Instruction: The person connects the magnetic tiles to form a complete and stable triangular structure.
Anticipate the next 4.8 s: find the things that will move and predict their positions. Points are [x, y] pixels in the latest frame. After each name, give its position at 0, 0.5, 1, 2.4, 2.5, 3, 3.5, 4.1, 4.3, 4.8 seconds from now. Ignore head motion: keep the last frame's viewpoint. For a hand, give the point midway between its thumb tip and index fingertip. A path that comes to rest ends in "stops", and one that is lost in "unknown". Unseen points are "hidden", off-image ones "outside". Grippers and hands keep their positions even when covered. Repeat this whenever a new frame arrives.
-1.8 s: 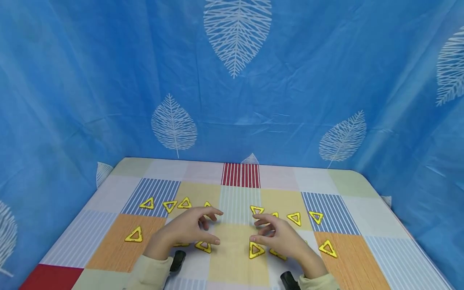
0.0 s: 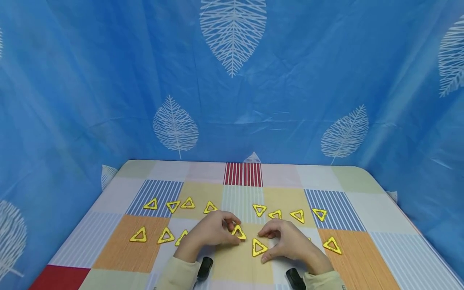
yellow and red triangular magnetic tile: [258, 247] [258, 247] [257, 244] [246, 236] [245, 235] [246, 233] stops
left hand: [243, 236] [241, 238] [239, 239] [242, 239] [241, 239] [242, 238] [224, 214] [212, 208] stops
right hand: [260, 249] [260, 248] [259, 245] [247, 238] [245, 239] [246, 236] stops

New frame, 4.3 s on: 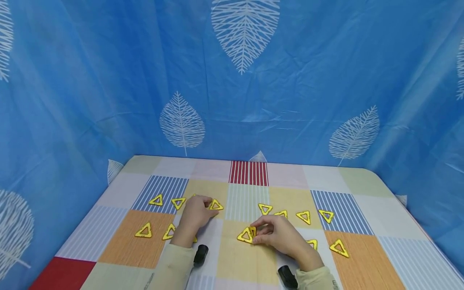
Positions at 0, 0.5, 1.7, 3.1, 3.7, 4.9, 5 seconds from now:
yellow and red triangular magnetic tile: [215, 205] [216, 205] [237, 219] [242, 227] [243, 229] stops
left hand: [216, 206] [216, 207] [240, 218] [247, 227] [246, 228] stops
right hand: [252, 235] [251, 233] [251, 232] [247, 230] [249, 231] [283, 218] [284, 220]

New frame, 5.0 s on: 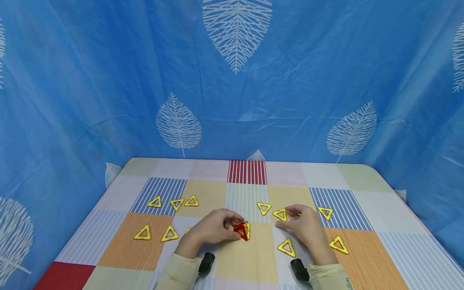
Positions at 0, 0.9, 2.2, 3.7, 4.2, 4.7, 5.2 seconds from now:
yellow and red triangular magnetic tile: [245, 232] [245, 232] [245, 232] [246, 232] [246, 231] [256, 226] [265, 223]
yellow and red triangular magnetic tile: [246, 228] [245, 228] [246, 227] [247, 227] [247, 226] [257, 221] [265, 219]
yellow and red triangular magnetic tile: [241, 231] [241, 231] [242, 231] [243, 231] [242, 229] [252, 225] [262, 222]
yellow and red triangular magnetic tile: [281, 214] [283, 214] [266, 224] [250, 229] [249, 229] [260, 224] [269, 222]
left hand: [244, 231] [245, 231] [245, 231] [246, 231] [246, 230] [245, 229] [229, 215]
right hand: [283, 218] [287, 215] [268, 224] [248, 233] [246, 232] [258, 227] [267, 224]

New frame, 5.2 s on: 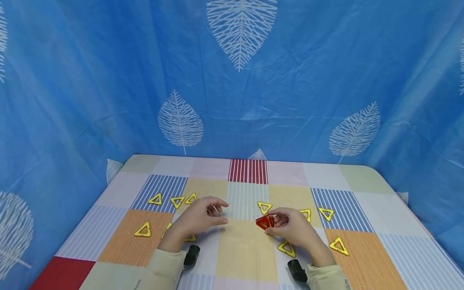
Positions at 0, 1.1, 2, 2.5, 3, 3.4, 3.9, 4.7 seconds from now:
yellow and red triangular magnetic tile: [265, 223] [273, 223] [276, 222] [278, 220] [282, 217] stops
yellow and red triangular magnetic tile: [266, 218] [274, 218] [277, 217] [278, 215] [282, 212] stops
yellow and red triangular magnetic tile: [262, 222] [271, 222] [274, 221] [275, 219] [279, 215] [280, 214] stops
yellow and red triangular magnetic tile: [270, 222] [278, 222] [281, 220] [282, 218] [285, 215] stops
yellow and red triangular magnetic tile: [156, 200] [156, 200] [169, 190] [213, 197] [243, 221] [247, 233] stops
left hand: [229, 214] [160, 199] [172, 189] [216, 198] [247, 224] [251, 236] [248, 237] [247, 237]
right hand: [268, 224] [276, 224] [280, 223] [280, 220] [284, 216] [287, 215] [288, 211] [275, 206]

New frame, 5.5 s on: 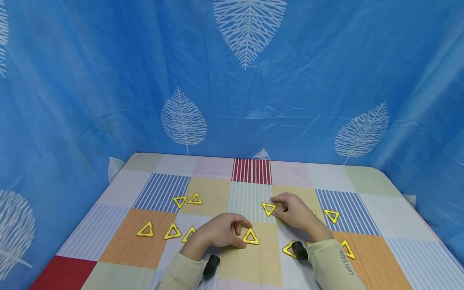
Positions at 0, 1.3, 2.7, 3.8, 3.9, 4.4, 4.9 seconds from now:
yellow and red triangular magnetic tile: [268, 209] [266, 228] [255, 231] stops
left hand: [251, 239] [252, 240] [250, 238] [212, 209] [204, 204] [176, 199] [179, 203]
right hand: [273, 207] [268, 230] [254, 235] [253, 235] [254, 236] [253, 232] [253, 232]

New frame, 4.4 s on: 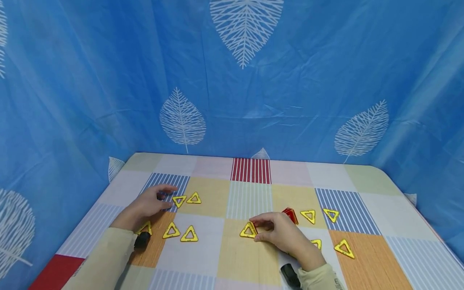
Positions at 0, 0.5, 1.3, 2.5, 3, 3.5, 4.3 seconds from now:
yellow and red triangular magnetic tile: [179, 201] [179, 201] [176, 199] [206, 197] [235, 215] [245, 224] [244, 226]
left hand: [175, 198] [178, 203] [177, 200] [209, 197] [238, 215] [247, 227] [250, 229]

